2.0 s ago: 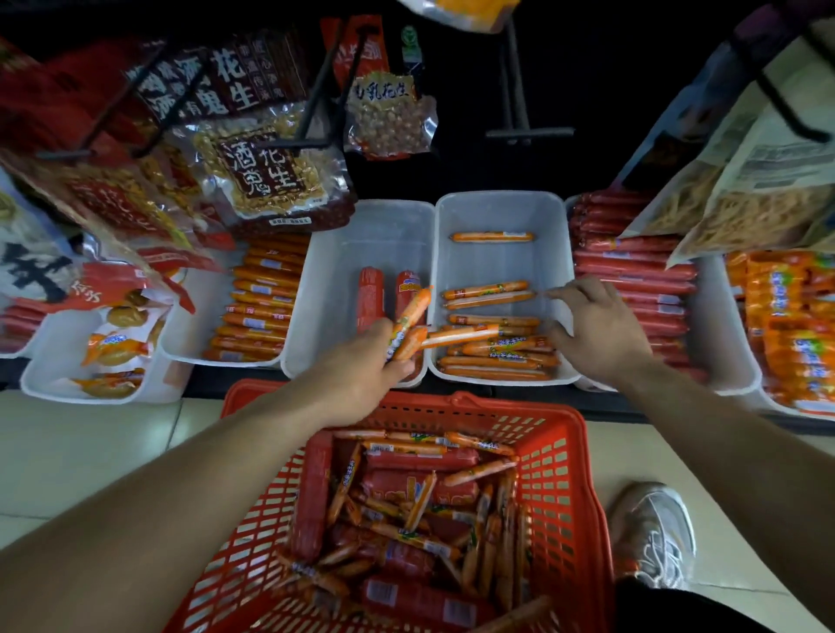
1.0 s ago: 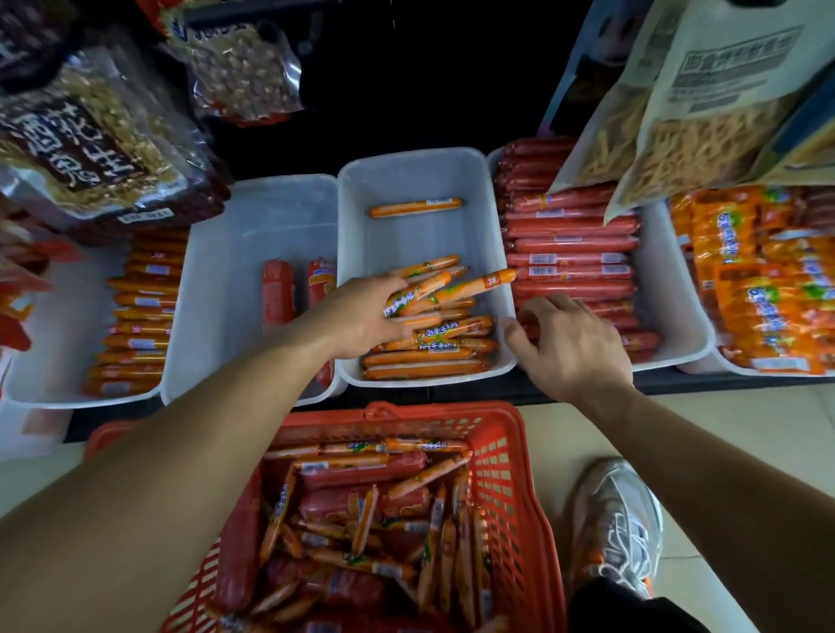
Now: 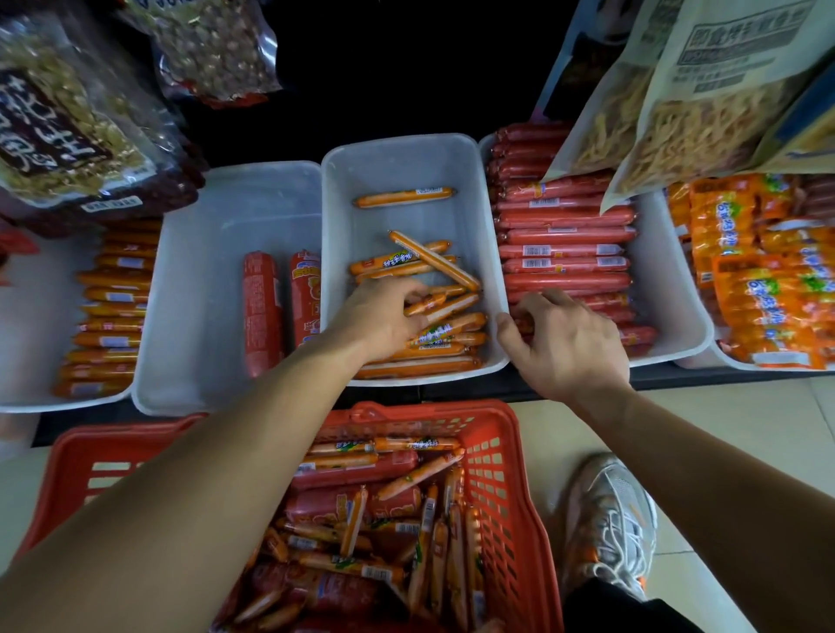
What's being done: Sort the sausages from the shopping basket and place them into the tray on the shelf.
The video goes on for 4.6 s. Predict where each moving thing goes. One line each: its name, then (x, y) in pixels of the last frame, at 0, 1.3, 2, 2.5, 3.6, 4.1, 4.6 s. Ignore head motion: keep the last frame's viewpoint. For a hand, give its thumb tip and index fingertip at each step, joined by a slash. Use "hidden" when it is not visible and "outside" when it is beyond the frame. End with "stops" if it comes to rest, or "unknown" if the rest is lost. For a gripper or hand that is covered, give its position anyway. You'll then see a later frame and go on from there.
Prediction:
bunch of thin orange sausages: (433, 281) (410, 259) (393, 277) stops
thick red sausage: (352, 505) (352, 505) (352, 505) (352, 505) (342, 552) (155, 618) outside
thick red sausage: (352, 470) (352, 470) (352, 470) (352, 470) (334, 487) (332, 529) (277, 442)
left hand: (426, 317)/(424, 285) (439, 334)/(441, 272) (219, 577)/(227, 522) (266, 600)/(259, 564) (334, 586)/(340, 526) outside outside
right hand: (502, 313)/(525, 320) (502, 312)/(524, 327) (372, 483)/(414, 398) (384, 537)/(391, 469) (336, 519)/(370, 474) (287, 594)/(353, 520) (200, 545)/(321, 451)

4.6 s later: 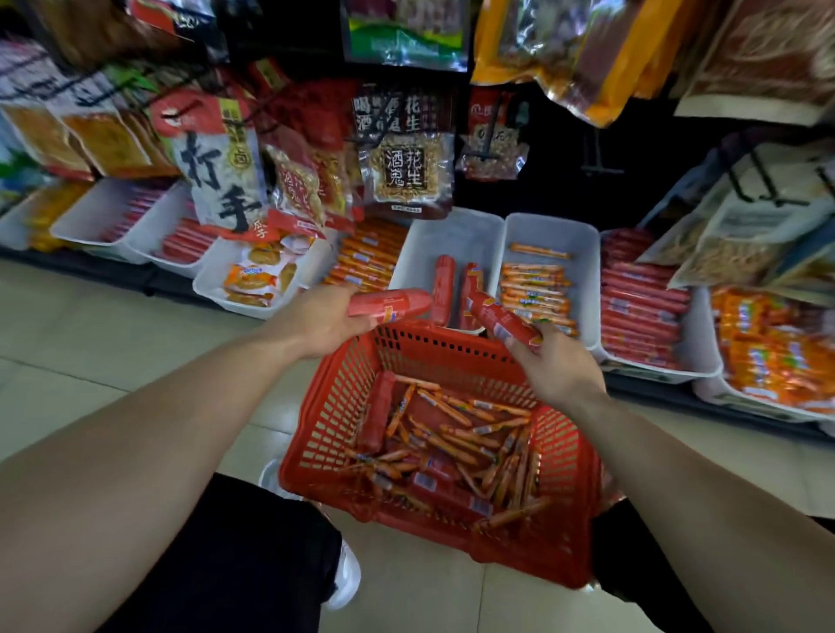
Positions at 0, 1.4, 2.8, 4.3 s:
thick red sausage: (385, 305) (413, 288) stops
thick red sausage: (504, 322) (429, 290) stops
thick red sausage: (377, 412) (377, 412) (390, 404) (411, 268)
thick red sausage: (451, 496) (451, 496) (447, 479) (462, 277)
left hand: (376, 321)/(365, 310) (388, 326)/(380, 330) (405, 432)/(374, 401) (415, 288)/(396, 267)
right hand: (502, 327)/(525, 329) (472, 337)/(472, 326) (453, 498)/(462, 459) (466, 315)/(469, 303)

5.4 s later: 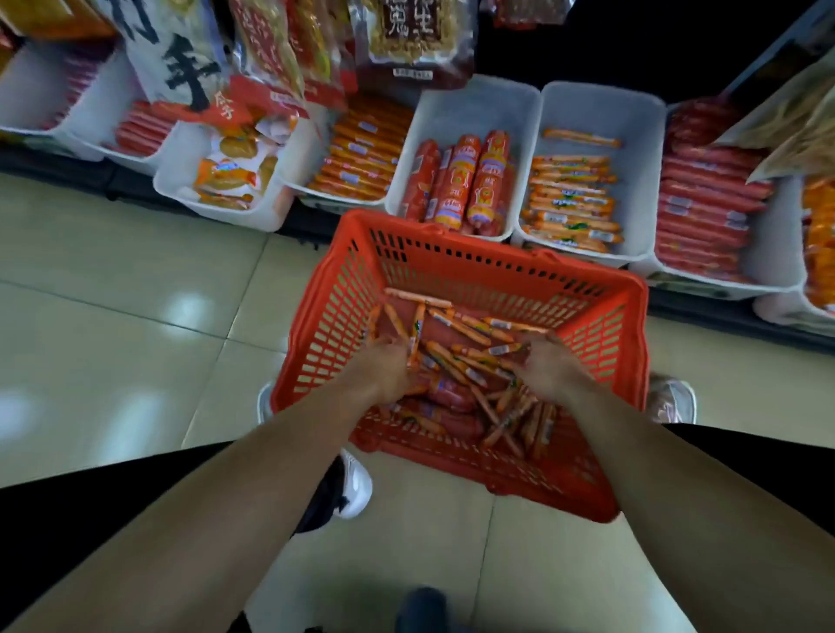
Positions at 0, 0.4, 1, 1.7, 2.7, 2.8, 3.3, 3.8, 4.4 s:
left hand: (423, 375)/(403, 350) (421, 365)/(404, 334) (439, 335)/(428, 313) (421, 358)/(406, 316) (417, 350)/(409, 308) (417, 343)/(415, 305) (407, 327)/(416, 305) (406, 351)/(416, 313) (431, 339)/(437, 309)
right hand: (504, 364)/(517, 343) (500, 363)/(545, 330) (475, 342)/(473, 316) (487, 404)/(508, 365) (472, 363)/(481, 328) (471, 354)/(486, 312) (439, 351)/(453, 298) (443, 367)/(460, 318) (477, 359)/(497, 308)

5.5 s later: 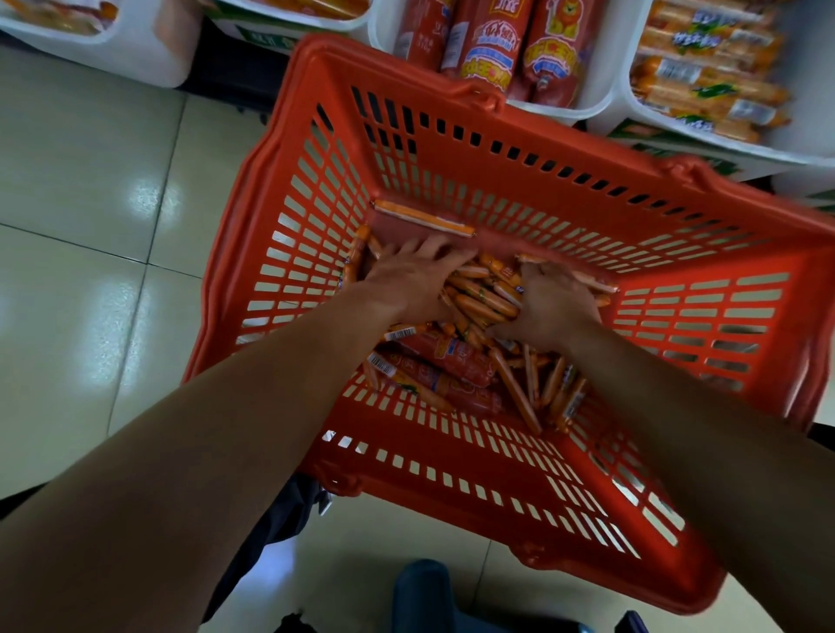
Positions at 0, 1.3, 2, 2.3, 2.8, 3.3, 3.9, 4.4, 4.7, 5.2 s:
bunch of thin orange sausages: (502, 290) (536, 263) (790, 101) outside outside (677, 34) (710, 76) (706, 63) (740, 3) (708, 71)
bunch of thin orange sausages: (444, 298) (420, 305) (404, 221) outside outside outside outside outside outside outside
left hand: (460, 316)/(473, 243) (406, 333)/(388, 303) (331, 304)/(296, 264) (430, 97)/(376, 62) outside (558, 23)/(515, 15) outside outside outside outside
right hand: (485, 333)/(524, 268) (520, 317)/(546, 296) (732, 257)/outside outside outside (671, 94)/(696, 5) (700, 43)/(711, 18) (654, 28)/(669, 21) outside (728, 31)/outside

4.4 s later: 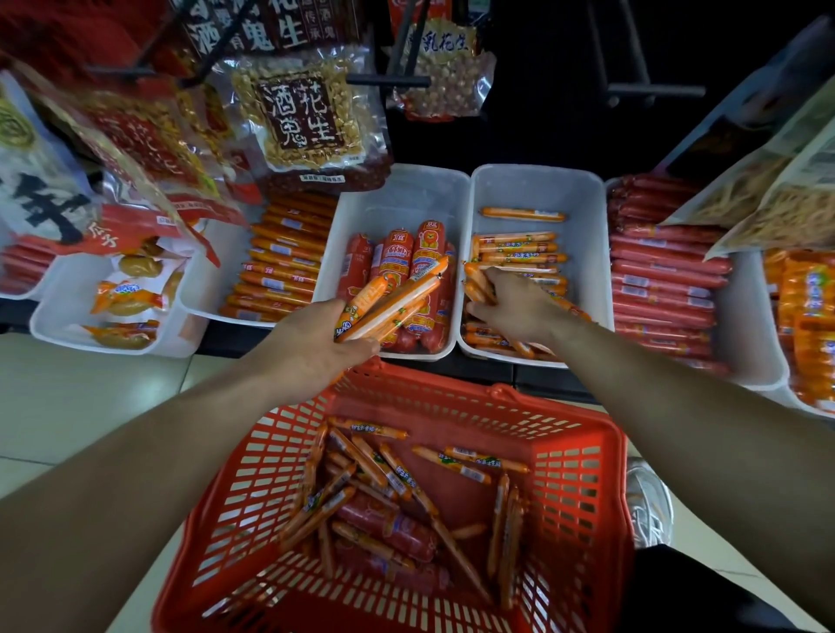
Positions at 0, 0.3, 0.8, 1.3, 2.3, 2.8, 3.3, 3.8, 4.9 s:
bunch of thin orange sausages: (511, 313) (504, 297) (519, 313) (510, 311) (528, 317) stops
bunch of thin orange sausages: (388, 305) (381, 302) (384, 308) (369, 297) (476, 257) (533, 246) (541, 249) (536, 241) (542, 250)
left hand: (382, 336)/(365, 326) (377, 330)/(360, 322) (378, 335)/(363, 326) (364, 325)/(351, 325) (458, 286)/(443, 274) (530, 276)/(533, 243) (563, 276)/(564, 268) (540, 295)/(527, 282) (538, 248)/(556, 226)
right hand: (469, 306)/(480, 298) (467, 238)/(471, 240) (512, 301)/(513, 278) (459, 295)/(471, 281) (582, 299)/(571, 285) (600, 309)/(611, 275) stops

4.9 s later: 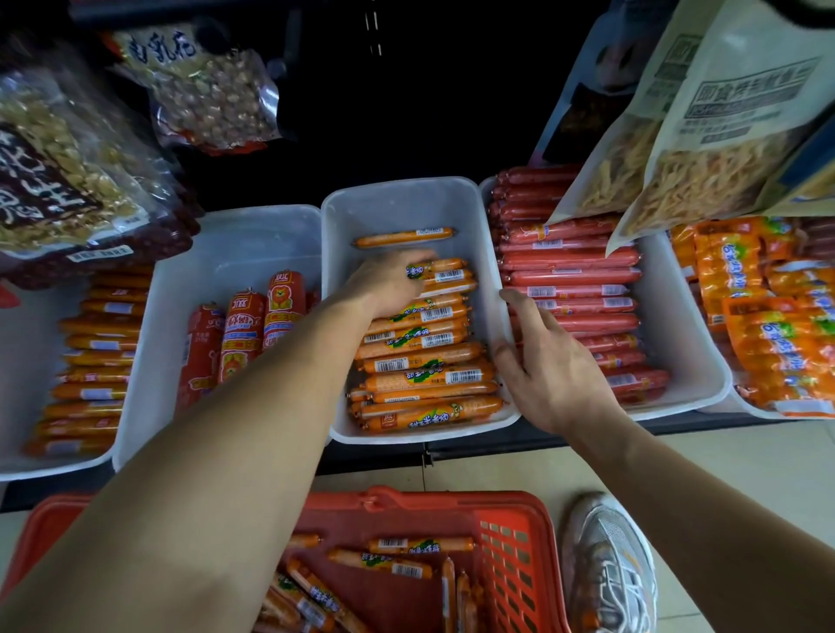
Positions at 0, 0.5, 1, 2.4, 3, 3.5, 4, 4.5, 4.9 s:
bunch of thin orange sausages: (431, 275) (428, 277) (402, 269) stops
thick red sausage: outside outside outside outside outside outside (366, 626) outside outside
left hand: (422, 276)/(438, 246) (444, 310)/(415, 250) (469, 376)/(438, 315) (170, 606)/(165, 455) outside outside outside outside outside
right hand: (497, 338)/(501, 292) (497, 336)/(501, 290) (498, 338)/(502, 289) (368, 389)/(372, 296) outside/(351, 610) outside outside/(412, 605) outside outside

